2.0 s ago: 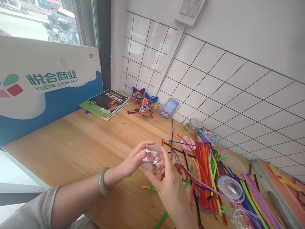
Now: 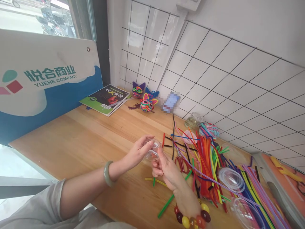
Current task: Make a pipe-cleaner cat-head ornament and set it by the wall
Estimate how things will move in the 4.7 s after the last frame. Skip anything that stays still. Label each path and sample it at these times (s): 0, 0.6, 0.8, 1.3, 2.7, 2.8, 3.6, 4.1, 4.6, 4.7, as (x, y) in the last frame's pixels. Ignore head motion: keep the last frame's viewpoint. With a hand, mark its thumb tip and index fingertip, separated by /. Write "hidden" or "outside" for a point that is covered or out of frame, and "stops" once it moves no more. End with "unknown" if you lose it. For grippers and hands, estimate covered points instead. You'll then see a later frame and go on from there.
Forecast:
clear plastic half-sphere shell: (155, 153) (155, 152) (155, 151) (159, 153) (156, 154) (156, 154) (155, 157) (160, 160) (161, 167) (162, 167)
left hand: (154, 141)/(156, 138) (153, 141)/(154, 139) (153, 140)/(154, 138) (156, 142)/(162, 146) (152, 141)/(154, 150) (151, 141)/(154, 149) (152, 143)/(152, 151) (147, 133)/(155, 141) (145, 132)/(157, 142) (147, 133)/(157, 143)
right hand: (159, 145)/(150, 154) (156, 147)/(150, 148) (156, 146)/(150, 146) (157, 154)/(165, 139) (153, 153)/(157, 142) (152, 153)/(157, 142) (148, 164)/(156, 144) (158, 169)/(165, 147) (154, 171)/(167, 153) (155, 173)/(168, 154)

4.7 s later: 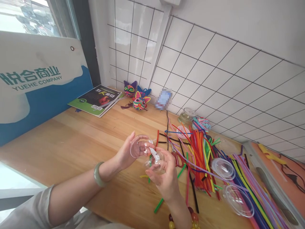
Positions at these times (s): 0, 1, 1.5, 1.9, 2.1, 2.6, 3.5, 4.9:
clear plastic half-sphere shell: (140, 147) (148, 152) (147, 152) (149, 154) (149, 154) (149, 153) stops
clear plastic half-sphere shell: (155, 163) (163, 179) (196, 201) (215, 209) (218, 210) (213, 204) stops
left hand: (137, 131)/(149, 140) (149, 163)/(154, 147) (144, 146)/(151, 143) (148, 148)/(152, 144) (148, 148)/(151, 144) (147, 147)/(151, 143) (147, 147)/(151, 143) (146, 145)/(150, 142)
right hand: (147, 169)/(160, 150) (156, 190)/(167, 164) (193, 211)/(200, 184) (211, 212)/(224, 202) (214, 215)/(232, 210) (224, 218)/(233, 214) (253, 202)/(250, 198) (236, 171)/(236, 171)

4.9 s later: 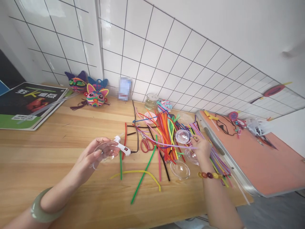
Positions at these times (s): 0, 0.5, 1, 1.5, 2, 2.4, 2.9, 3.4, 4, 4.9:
clear plastic half-sphere shell: (193, 156) (192, 155) (192, 155) (192, 156) (194, 157) (193, 156) (193, 158) (194, 156) (193, 156) (194, 129)
right hand: (191, 137)/(192, 137) (198, 135)/(198, 136) (196, 136)/(197, 138) (193, 137)/(193, 138) (197, 149)/(195, 149) (193, 152)/(194, 156) (201, 151)/(199, 148) (201, 152)/(199, 149) (190, 139)/(190, 141) (197, 132)/(195, 129)

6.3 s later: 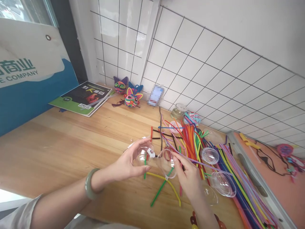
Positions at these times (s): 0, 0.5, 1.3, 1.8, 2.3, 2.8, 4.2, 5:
clear plastic half-sphere shell: (142, 156) (144, 152) (149, 162) (154, 171) (150, 164) (165, 179) (149, 172) (158, 173)
clear plastic half-sphere shell: (168, 163) (165, 168) (145, 186) (148, 179) (147, 178) (148, 188) (143, 171) (152, 172)
left hand: (150, 169)/(152, 141) (135, 145)/(148, 135) (135, 147)/(157, 150) (139, 164)/(157, 156) (137, 150)/(157, 151) (149, 163)/(163, 167) (147, 208)/(150, 148) (153, 185)/(162, 156)
right hand: (175, 159)/(170, 153) (174, 166)/(171, 160) (159, 180)/(153, 172) (160, 173)/(160, 162) (154, 178)/(163, 155) (174, 220)/(170, 157) (144, 185)/(153, 158) (152, 187)/(165, 159)

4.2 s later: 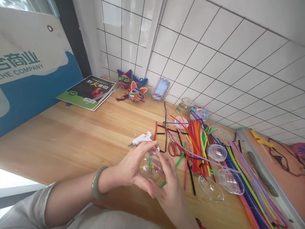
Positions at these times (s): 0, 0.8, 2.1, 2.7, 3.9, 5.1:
clear plastic half-sphere shell: (154, 167) (163, 168) (163, 182) (162, 182) (163, 174) (161, 176)
clear plastic half-sphere shell: (147, 165) (157, 167) (156, 177) (155, 179) (158, 172) (157, 171)
left hand: (151, 201)/(155, 143) (157, 180)/(167, 151) (152, 217)/(168, 162) (155, 218)/(170, 161) (159, 202)/(168, 160) (154, 181)/(167, 158)
right hand: (148, 179)/(157, 153) (157, 181)/(171, 155) (154, 199)/(173, 173) (158, 196)/(165, 175) (160, 188)/(167, 159) (154, 192)/(168, 159)

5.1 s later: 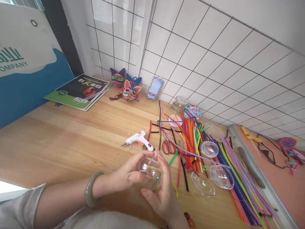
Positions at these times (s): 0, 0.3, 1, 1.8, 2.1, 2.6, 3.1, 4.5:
clear plastic half-sphere shell: (152, 174) (150, 168) (146, 166) (150, 175) (149, 171) (154, 172) (157, 169) (146, 168)
clear plastic half-sphere shell: (147, 169) (144, 165) (138, 165) (143, 173) (142, 168) (145, 173) (150, 168) (140, 167)
left hand: (142, 180)/(158, 156) (137, 170)/(154, 152) (138, 198)/(145, 148) (141, 196)/(154, 155) (143, 189)/(153, 153) (149, 202)/(155, 153) (145, 199)/(158, 153) (149, 151)/(150, 160)
right hand: (144, 191)/(159, 157) (144, 182)/(155, 153) (146, 175)/(152, 150) (142, 191)/(159, 162) (139, 187)/(158, 158) (164, 184)/(158, 149) (164, 177)/(159, 147) (149, 159)/(143, 154)

